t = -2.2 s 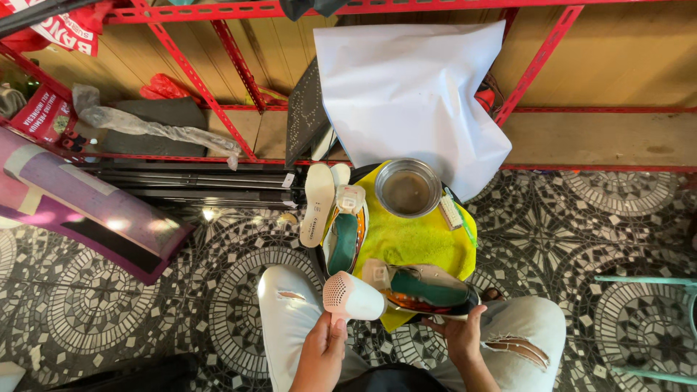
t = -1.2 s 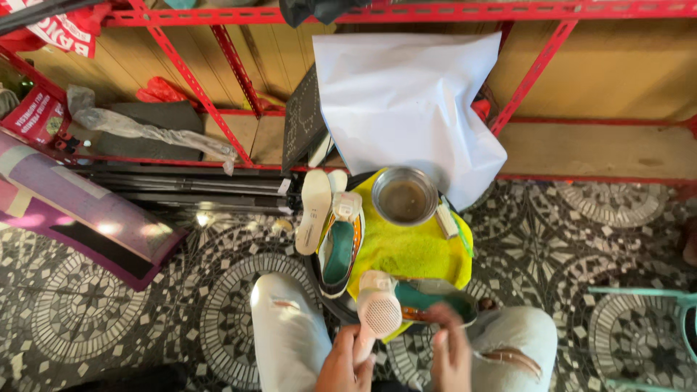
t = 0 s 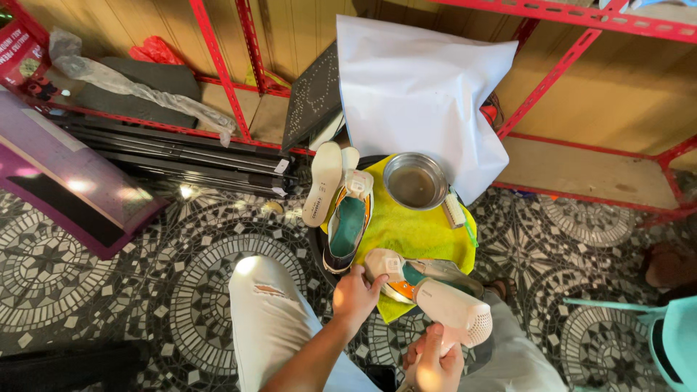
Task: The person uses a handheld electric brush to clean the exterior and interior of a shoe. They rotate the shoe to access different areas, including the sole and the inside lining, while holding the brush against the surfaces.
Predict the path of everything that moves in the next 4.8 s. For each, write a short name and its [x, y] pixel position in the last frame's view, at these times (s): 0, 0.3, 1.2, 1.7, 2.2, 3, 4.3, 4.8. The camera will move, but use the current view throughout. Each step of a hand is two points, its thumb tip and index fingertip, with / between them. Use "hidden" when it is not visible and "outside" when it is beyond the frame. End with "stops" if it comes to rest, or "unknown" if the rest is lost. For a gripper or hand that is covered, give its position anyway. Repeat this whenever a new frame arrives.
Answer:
pale pink hair dryer: [454, 313] [457, 309] [463, 294] [470, 298] [481, 290] [469, 275] [437, 275] [419, 282]
black sneaker with orange flame pattern: [425, 282] [426, 278] [418, 284] [418, 291] [420, 289] [419, 271] stops
left hand: [386, 278]/[365, 280] [382, 274]/[373, 274] [388, 275]/[391, 271] [384, 294]/[387, 286] [385, 285]/[384, 271] [391, 286]/[387, 282] [379, 284]/[387, 280] [357, 274]/[389, 274]
right hand: [440, 324]/[426, 335] [445, 318]/[429, 330] [452, 308]/[437, 314] [454, 307]/[439, 325] [465, 297]/[449, 312] [455, 288]/[449, 309] [430, 296]/[434, 310] [419, 303]/[431, 308]

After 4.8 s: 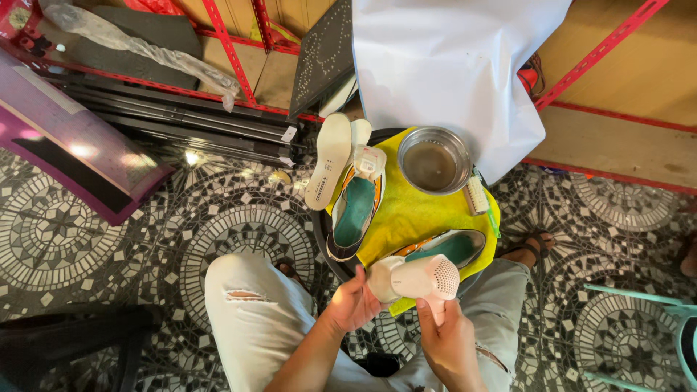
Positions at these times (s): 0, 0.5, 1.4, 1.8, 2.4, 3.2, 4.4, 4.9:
pale pink hair dryer: [427, 280] [415, 277] [420, 279] [415, 284] [397, 282] [405, 283] [405, 281] [414, 273]
left hand: [360, 266]/[395, 267] [335, 262]/[391, 267] [327, 262]/[394, 267] [328, 262]/[395, 267] [329, 263]/[399, 265] [321, 262]/[397, 260] [325, 263]/[401, 263] [346, 262]/[401, 268]
right hand: [425, 303]/[439, 308] [410, 303]/[429, 297] [411, 300]/[427, 298] [408, 305]/[424, 302] [391, 305]/[410, 297] [399, 308]/[416, 299] [397, 302]/[417, 291] [404, 296]/[425, 286]

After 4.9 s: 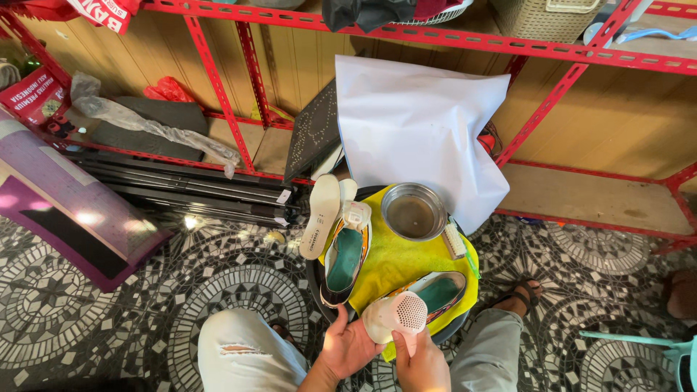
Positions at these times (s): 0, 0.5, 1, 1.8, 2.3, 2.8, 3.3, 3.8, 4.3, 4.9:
pale pink hair dryer: [404, 313] [401, 314] [401, 316] [427, 307] [414, 311] [413, 312] [425, 304] [400, 310] stops
right hand: [396, 336]/[416, 326] [394, 337]/[412, 332] [397, 339]/[410, 331] [416, 330]/[430, 329] [409, 334]/[425, 323] [410, 334]/[421, 329] [412, 328]/[423, 322] [397, 333]/[413, 316] [396, 332]/[407, 323] [402, 332]/[415, 335]

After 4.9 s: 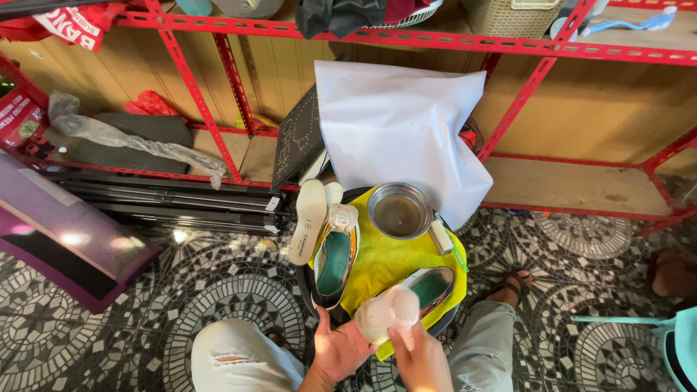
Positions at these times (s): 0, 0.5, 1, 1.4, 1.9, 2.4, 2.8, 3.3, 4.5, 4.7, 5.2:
pale pink hair dryer: [394, 309] [403, 314] [430, 308] [419, 313] [412, 324] [431, 312] [419, 313] [405, 307] [426, 296] [401, 318] [428, 305]
right hand: [395, 332]/[408, 334] [403, 335]/[413, 329] [418, 333]/[432, 337] [414, 340]/[424, 339] [412, 345]/[424, 346] [421, 336]/[433, 339] [413, 339]/[426, 338] [405, 329]/[417, 330] [417, 321]/[430, 321] [406, 341]/[418, 337] [421, 333]/[432, 333]

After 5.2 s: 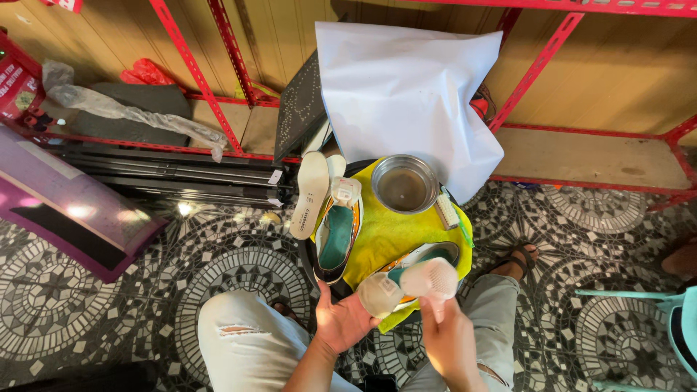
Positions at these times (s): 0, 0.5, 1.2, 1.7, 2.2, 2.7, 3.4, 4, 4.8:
pale pink hair dryer: [430, 280] [414, 287] [461, 297] [484, 315] [489, 326] [524, 332] [487, 302] [464, 286] [471, 295]
black sneaker with orange flame pattern: [411, 274] [413, 273] [416, 277] [409, 280] [406, 279] [424, 253] [394, 309] stops
left hand: [318, 279]/[382, 277] [319, 279]/[380, 278] [393, 318]/[389, 262] [412, 271]/[422, 255] [426, 281]/[418, 268] [461, 281]/[447, 269] [434, 289]/[420, 296] [406, 279]/[394, 282] [401, 281]/[405, 289]
right hand: [422, 307]/[434, 307] [412, 313]/[423, 308] [451, 316]/[449, 339] [476, 329]/[466, 349] [482, 340]/[474, 363] [516, 344]/[494, 351] [486, 314]/[462, 315] [464, 299]/[445, 307] [463, 311]/[456, 335]

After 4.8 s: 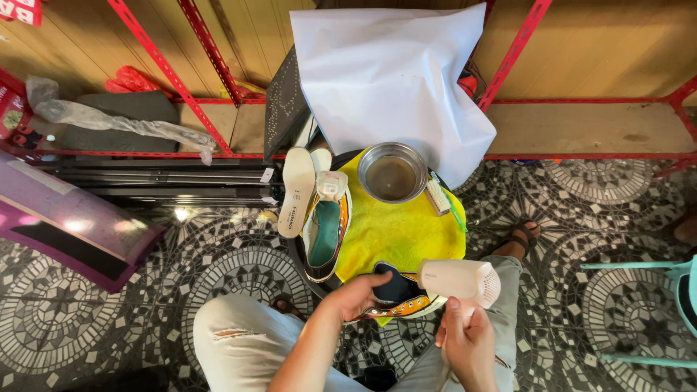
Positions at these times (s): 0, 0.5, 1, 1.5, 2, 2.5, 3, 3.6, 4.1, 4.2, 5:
pale pink hair dryer: [461, 282] [450, 277] [420, 277] [403, 281] [405, 283] [408, 288] [408, 293] [410, 293] [428, 288] [431, 287] [454, 281]
left hand: [391, 272]/[397, 279] [386, 276]/[395, 275] [362, 259]/[399, 272] [350, 260]/[402, 273] [344, 261]/[402, 273] [342, 261]/[400, 272] [339, 262]/[400, 271] [338, 262]/[400, 271] [339, 262]/[402, 273] [339, 262]/[402, 274] [380, 269]/[387, 268]
right hand: [452, 299]/[447, 323] [440, 296]/[441, 317] [413, 301]/[430, 314] [396, 306]/[415, 310] [396, 305]/[419, 322] [400, 312]/[414, 317] [399, 315]/[414, 321] [401, 314]/[416, 324] [421, 308]/[436, 324] [423, 306]/[437, 322] [444, 298]/[460, 321]

